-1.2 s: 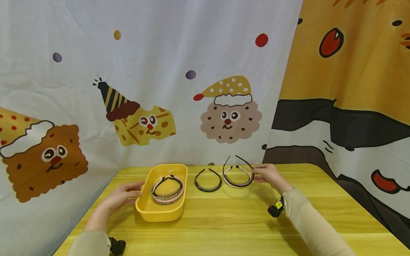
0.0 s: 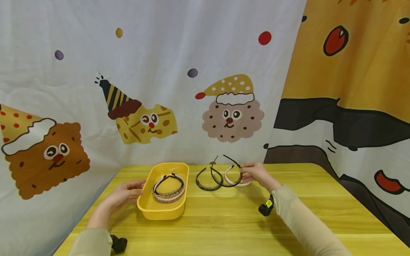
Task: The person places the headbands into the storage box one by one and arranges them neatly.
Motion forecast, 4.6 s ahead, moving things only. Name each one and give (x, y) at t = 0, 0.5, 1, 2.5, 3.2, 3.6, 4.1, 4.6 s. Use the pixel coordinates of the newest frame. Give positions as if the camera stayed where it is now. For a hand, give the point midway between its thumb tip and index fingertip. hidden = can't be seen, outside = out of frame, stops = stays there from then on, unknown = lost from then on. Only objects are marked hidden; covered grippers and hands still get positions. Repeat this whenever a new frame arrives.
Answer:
black toothed headband: (226, 171) (215, 173) (209, 173) (186, 170) (176, 170) (171, 172) (169, 176) (169, 177)
right hand: (242, 169) (229, 170) (224, 170) (200, 165) (190, 164) (185, 167) (183, 169) (182, 172)

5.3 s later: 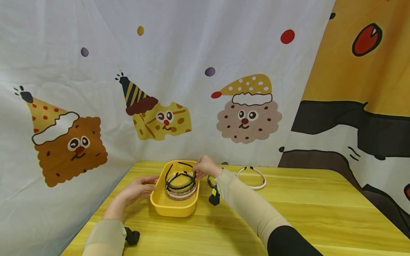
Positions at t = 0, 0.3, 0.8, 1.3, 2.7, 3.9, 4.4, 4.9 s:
right hand: (193, 172) (194, 172) (197, 167) (209, 160) (266, 171) (264, 182) (264, 182) (266, 179)

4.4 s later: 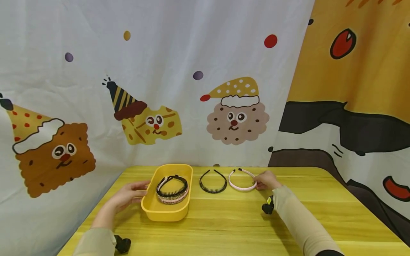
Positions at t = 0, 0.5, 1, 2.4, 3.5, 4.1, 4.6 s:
pink headband: (243, 179) (244, 177) (245, 174) (238, 174) (230, 170) (226, 169) (219, 169)
right hand: (255, 182) (257, 179) (258, 174) (252, 172) (243, 169) (240, 167) (233, 166)

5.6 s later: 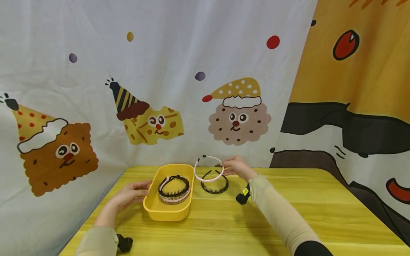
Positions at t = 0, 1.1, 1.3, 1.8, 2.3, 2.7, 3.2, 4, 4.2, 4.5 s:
pink headband: (209, 169) (199, 168) (196, 168) (190, 169) (185, 170) (181, 172) (176, 176) (174, 178) stops
right hand: (222, 166) (212, 164) (209, 164) (203, 165) (199, 166) (195, 169) (190, 173) (188, 176) stops

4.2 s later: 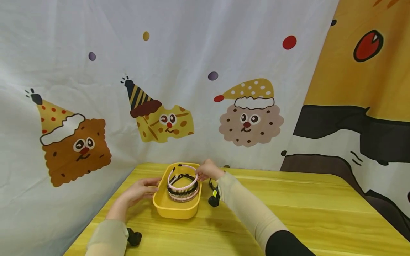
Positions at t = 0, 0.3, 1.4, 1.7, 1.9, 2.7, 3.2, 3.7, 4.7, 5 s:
black toothed headband: (218, 183) (218, 183) (218, 183) (218, 183) (218, 183) (218, 183) (225, 183) (226, 182) (227, 184) (229, 186)
right hand: (196, 175) (196, 175) (214, 167) (223, 165) (229, 166) (238, 177) (236, 181) (235, 183) (239, 185) (242, 185)

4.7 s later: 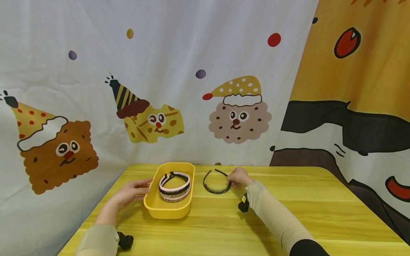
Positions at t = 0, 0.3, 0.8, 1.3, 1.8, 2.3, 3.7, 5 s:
black toothed headband: (217, 181) (220, 183) (224, 182) (228, 178) (229, 174) (227, 171) (224, 167) (210, 164)
right hand: (230, 182) (233, 181) (236, 179) (240, 175) (240, 169) (239, 166) (235, 162) (221, 159)

